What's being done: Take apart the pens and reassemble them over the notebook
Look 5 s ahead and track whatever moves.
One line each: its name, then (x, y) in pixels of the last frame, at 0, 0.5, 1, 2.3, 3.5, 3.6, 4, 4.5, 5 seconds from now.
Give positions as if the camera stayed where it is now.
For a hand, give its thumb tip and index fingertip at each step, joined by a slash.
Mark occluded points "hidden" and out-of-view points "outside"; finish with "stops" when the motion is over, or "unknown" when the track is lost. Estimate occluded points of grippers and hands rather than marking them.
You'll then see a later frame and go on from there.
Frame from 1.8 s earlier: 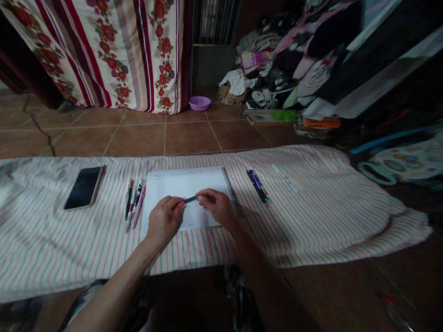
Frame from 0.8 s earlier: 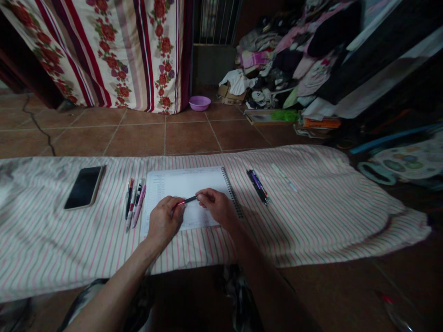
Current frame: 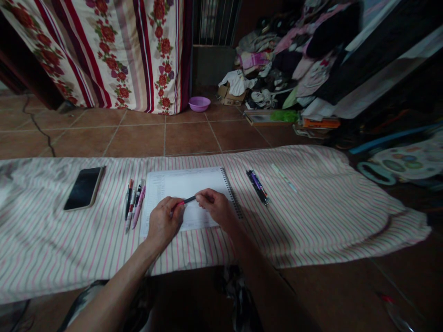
red pen with black grip: (184, 202) (184, 202) (184, 202) (198, 197) (200, 197) (199, 198) (200, 199) (199, 200) (213, 194)
left hand: (182, 204)/(185, 203) (182, 204)/(184, 204) (182, 204)/(183, 205) (188, 207)/(189, 197) (197, 219)/(197, 205) (198, 219)/(197, 206) (203, 225)/(200, 211) (202, 228)/(205, 215) (198, 241)/(201, 218)
right hand: (197, 197)/(197, 199) (197, 194)/(195, 194) (196, 194)/(195, 195) (208, 183)/(206, 184) (204, 181)/(203, 183) (204, 182)/(203, 183) (203, 182)/(201, 184) (201, 187)/(198, 183) (202, 187)/(198, 182)

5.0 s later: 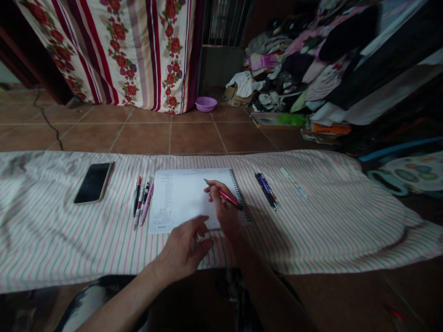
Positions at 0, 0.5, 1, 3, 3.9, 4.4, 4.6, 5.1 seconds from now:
red pen with black grip: (225, 196) (204, 206) (202, 209) (235, 194) (290, 189) (285, 190) (280, 189) (276, 190)
left hand: (209, 242)/(212, 220) (200, 255)/(208, 247) (191, 253)/(198, 241) (212, 252)/(216, 254) (223, 235)/(223, 241) (223, 237)/(222, 244) (221, 236)/(221, 244) (218, 236)/(217, 243)
right hand: (213, 188)/(209, 183) (188, 210)/(187, 211) (190, 210)/(189, 214) (219, 193)/(217, 205) (277, 198)/(276, 196) (278, 193)/(278, 192) (276, 193)/(277, 192) (275, 193)/(274, 193)

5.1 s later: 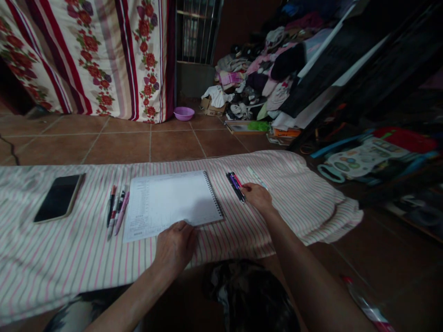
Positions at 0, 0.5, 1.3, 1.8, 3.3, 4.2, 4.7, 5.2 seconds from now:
black pen body: (110, 210) (110, 210) (110, 203) (106, 205) (158, 194) (168, 191) stops
peach-colored pen end piece: (114, 190) (114, 190) (114, 189) (113, 192) (137, 185) (150, 194) (158, 198) (157, 201)
left hand: (192, 232)/(192, 239) (178, 223)/(180, 226) (111, 207)/(111, 208) (110, 207)/(112, 203) (155, 193)/(150, 191) (144, 193)/(155, 189) (153, 197)/(160, 192) (151, 198)/(160, 194)
right hand: (242, 188)/(242, 188) (223, 185)/(223, 182) (170, 207)/(165, 205) (167, 205)/(161, 204) (169, 201)/(168, 199) (183, 190)/(184, 188) (184, 188)/(188, 186) (184, 188)/(187, 185)

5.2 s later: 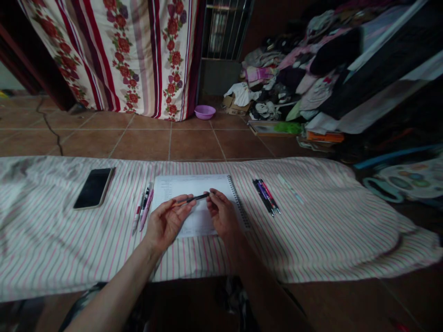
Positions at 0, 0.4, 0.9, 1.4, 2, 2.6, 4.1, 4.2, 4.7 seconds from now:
black pen body: (197, 197) (195, 202) (193, 206) (194, 206) (194, 206) (192, 202) (186, 214) stops
peach-colored pen end piece: (180, 203) (178, 211) hidden hidden hidden hidden (197, 205) stops
left hand: (176, 201)/(186, 197) (192, 210)/(190, 203) (190, 214)/(191, 210) (189, 215)/(193, 210) (188, 214)/(191, 211) (185, 211)/(187, 205) (192, 215)/(193, 212) (191, 215)/(194, 214) (191, 215)/(193, 220)
right hand: (209, 193)/(212, 190) (209, 194)/(211, 191) (201, 197)/(201, 197) (204, 195)/(203, 197) (203, 196)/(202, 196) (207, 193)/(202, 194) (199, 199)/(196, 205) (199, 199)/(196, 206) (200, 199)/(195, 202)

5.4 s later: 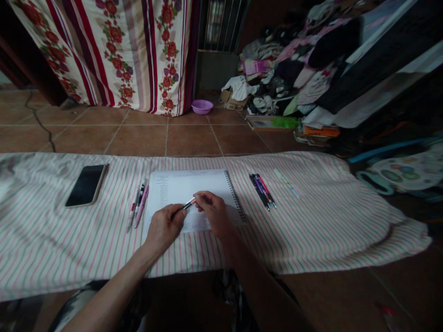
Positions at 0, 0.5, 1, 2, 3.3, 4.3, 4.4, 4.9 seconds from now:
right hand: (195, 194)/(194, 199) (196, 194)/(193, 192) (195, 195)/(194, 195) (197, 192)/(199, 201) (199, 196)/(197, 197) (200, 196)/(199, 188) (201, 190)/(200, 196) (203, 192)/(201, 193)

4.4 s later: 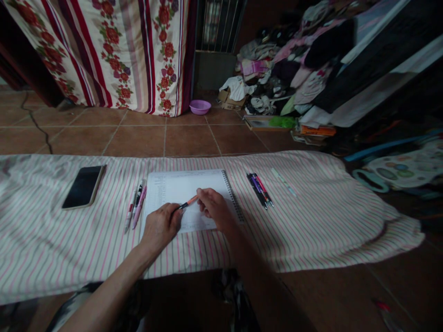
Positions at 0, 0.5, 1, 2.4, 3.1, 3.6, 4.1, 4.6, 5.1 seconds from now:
peach-colored pen end piece: (193, 199) (195, 197) (196, 196) (202, 193) (208, 191) stops
right hand: (198, 190)/(198, 196) (200, 192)/(199, 193) (202, 191)/(199, 191) (207, 188)/(204, 189) (211, 187)/(210, 185) (213, 185)/(213, 183) (216, 188)/(216, 185) (211, 190)/(208, 186) (187, 199)/(187, 204)

